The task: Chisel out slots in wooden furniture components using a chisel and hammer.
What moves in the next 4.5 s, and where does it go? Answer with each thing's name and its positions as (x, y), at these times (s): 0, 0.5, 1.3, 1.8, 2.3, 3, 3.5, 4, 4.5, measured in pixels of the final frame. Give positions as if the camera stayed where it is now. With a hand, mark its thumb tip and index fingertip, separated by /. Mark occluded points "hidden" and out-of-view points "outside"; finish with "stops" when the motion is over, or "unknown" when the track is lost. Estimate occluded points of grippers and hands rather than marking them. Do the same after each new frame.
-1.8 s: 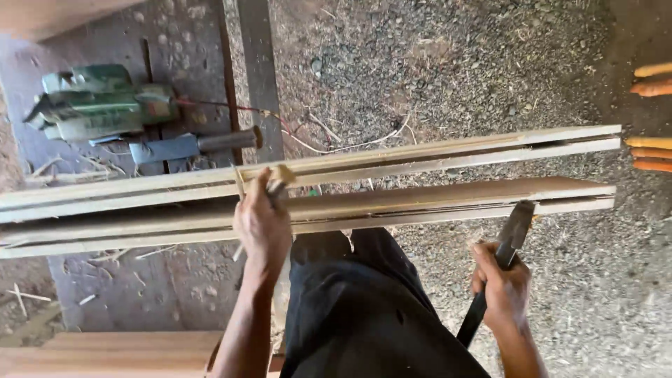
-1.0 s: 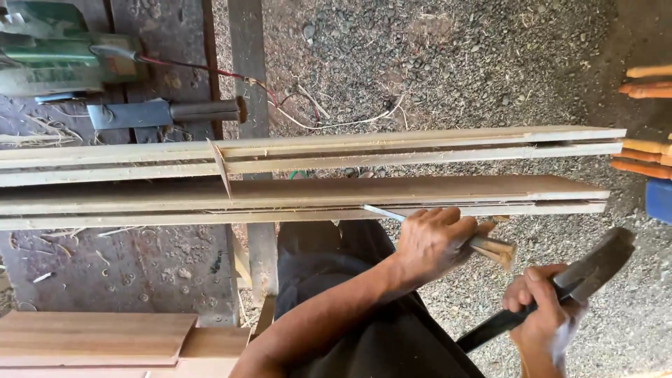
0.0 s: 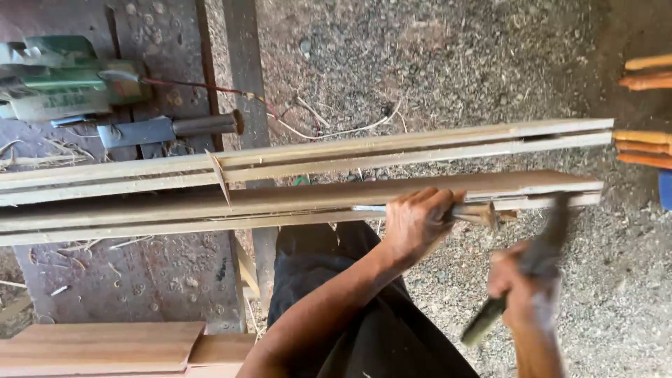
black claw hammer: (522, 278) (497, 263) (504, 260) (457, 269) (449, 269) (444, 247) (429, 231) (480, 276) (509, 291)
narrow chisel with worn handle: (430, 212) (421, 210) (401, 211) (393, 219) (388, 221) (317, 213) outside (418, 259) (427, 229)
left hand: (459, 204)/(453, 208) (448, 212)/(453, 197) (432, 204)/(427, 199) (414, 212)/(415, 197) (403, 221)/(406, 207) (334, 226)/(333, 201) (29, 195)/(8, 186) (435, 261)/(429, 250) (459, 243)/(451, 232)
right hand: (494, 269)/(497, 269) (509, 243)/(512, 250) (474, 255)/(476, 262) (441, 252)/(441, 253) (441, 255)/(448, 259) (427, 238)/(426, 247) (413, 220)/(416, 225) (462, 261)/(457, 269) (491, 262)/(498, 275)

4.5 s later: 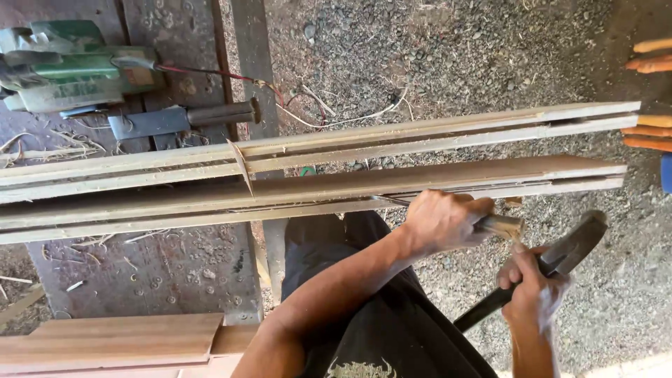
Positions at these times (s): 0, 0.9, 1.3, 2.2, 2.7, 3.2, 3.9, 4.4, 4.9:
black claw hammer: (538, 273) (545, 256) (487, 259) (503, 257) (482, 260) (450, 248) (428, 262) (441, 259) (407, 258)
narrow chisel with worn handle: (454, 213) (446, 199) (426, 207) (411, 207) (404, 212) (392, 217) (368, 215) (341, 219) (324, 223)
left hand: (488, 227)/(479, 216) (478, 210)/(467, 202) (459, 216)/(452, 204) (435, 213)/(430, 209) (427, 216)/(424, 204) (410, 211)/(405, 207) (386, 219)/(381, 207) (360, 225)/(357, 214) (341, 225)/(336, 214)
right hand: (518, 245)/(526, 257) (506, 245)/(512, 253) (482, 246)/(483, 255) (472, 251)/(470, 264) (477, 240)/(481, 257) (460, 242)/(450, 250) (432, 252)/(433, 260) (414, 254)/(414, 256) (391, 248)/(392, 253)

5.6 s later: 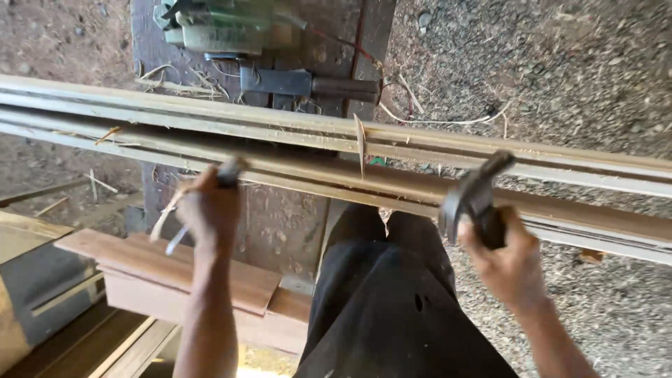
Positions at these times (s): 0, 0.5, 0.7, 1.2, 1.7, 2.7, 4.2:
black claw hammer: (481, 210) (299, 230) (271, 218) (292, 195) stops
narrow chisel with worn handle: (208, 205) (186, 318) (259, 355) (524, 269) (566, 251) (541, 242) (464, 228)
curved wood shaving: (168, 210) (155, 178) (155, 178) hidden hidden hidden hidden
left hand: (240, 172)/(234, 186) (202, 307)/(185, 305) (252, 356)/(236, 337) (565, 267)/(552, 253) (608, 265)/(574, 257) (587, 262)/(558, 261) (511, 236)/(493, 235)
right hand: (468, 230)/(473, 227) (254, 239)/(252, 218) (246, 226)/(231, 204) (577, 274)/(566, 298) (602, 262)/(626, 279) (583, 261)/(580, 245) (499, 253)/(502, 238)

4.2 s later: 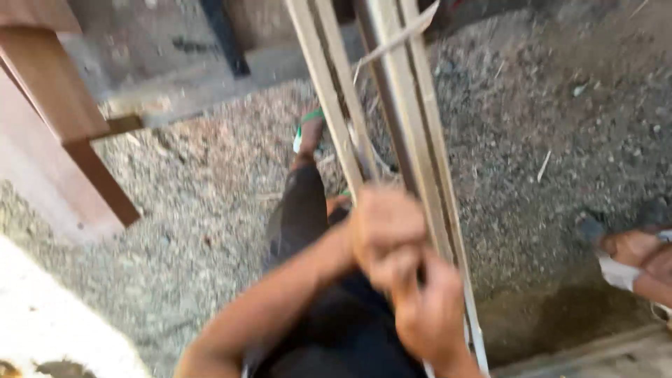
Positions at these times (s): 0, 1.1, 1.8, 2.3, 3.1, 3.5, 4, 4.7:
narrow chisel with worn handle: (386, 220) (375, 156) (363, 137) (354, 96) (495, 141) (424, 289) (477, 341) (430, 350)
long curled wood shaving: hidden (364, 55) (375, 30) (361, 11) outside hidden hidden hidden
left hand: (418, 267)/(400, 251) (407, 196)/(384, 180) (393, 177)/(369, 166) (380, 119)/(358, 115) (336, 20)/outside outside (355, 220)/(393, 226) (348, 146)/(362, 141)
right hand: (400, 271)/(396, 259) (392, 197)/(389, 195) (375, 186)/(376, 183) (361, 117)/(371, 138) (486, 195)/(474, 176) (425, 319)/(417, 300) (470, 377)/(464, 353) outside/(433, 349)

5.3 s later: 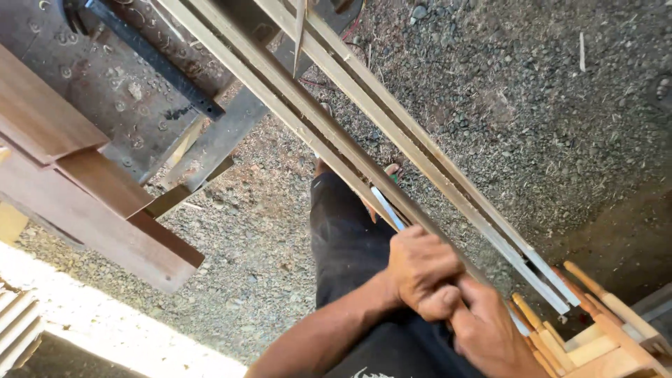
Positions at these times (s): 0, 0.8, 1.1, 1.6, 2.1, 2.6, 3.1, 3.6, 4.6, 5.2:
black claw hammer: (142, 47) (142, 47) (142, 47) (142, 47) (142, 47) (142, 47) (142, 47) (142, 47) (142, 47) (174, 82)
narrow chisel with worn handle: (422, 257) (392, 210) (378, 204) (244, 86) outside outside outside hidden hidden hidden
left hand: (456, 289)/(449, 271) (433, 260)/(430, 244) (408, 250)/(401, 236) (262, 108)/(270, 92) outside outside outside outside unknown
right hand: (442, 284)/(429, 271) (425, 261)/(426, 245) (400, 236)/(401, 237) (267, 100)/(277, 118) outside outside outside unknown

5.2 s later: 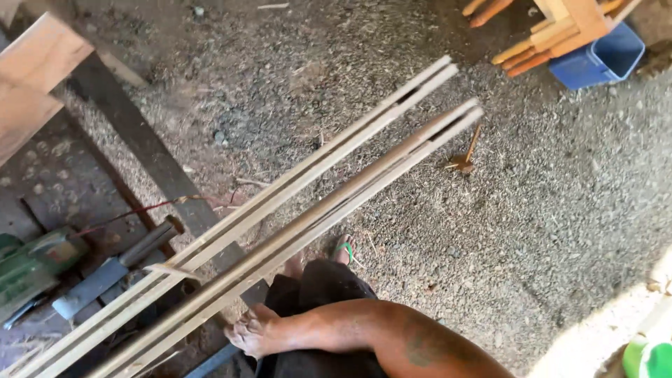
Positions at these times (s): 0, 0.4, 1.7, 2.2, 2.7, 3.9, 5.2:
black claw hammer: (210, 363) (368, 285) (550, 213) (578, 143) (584, 97) (566, 106) (529, 101)
narrow chisel with worn handle: hidden (264, 357) (480, 205) (541, 120) (516, 108) (491, 115) (421, 166)
right hand: (249, 338)/(237, 327) (389, 303)/(391, 295) (536, 213)/(530, 216) (560, 143)/(560, 150) (560, 104)/(567, 105) (546, 126)/(546, 123) (515, 114)/(514, 116)

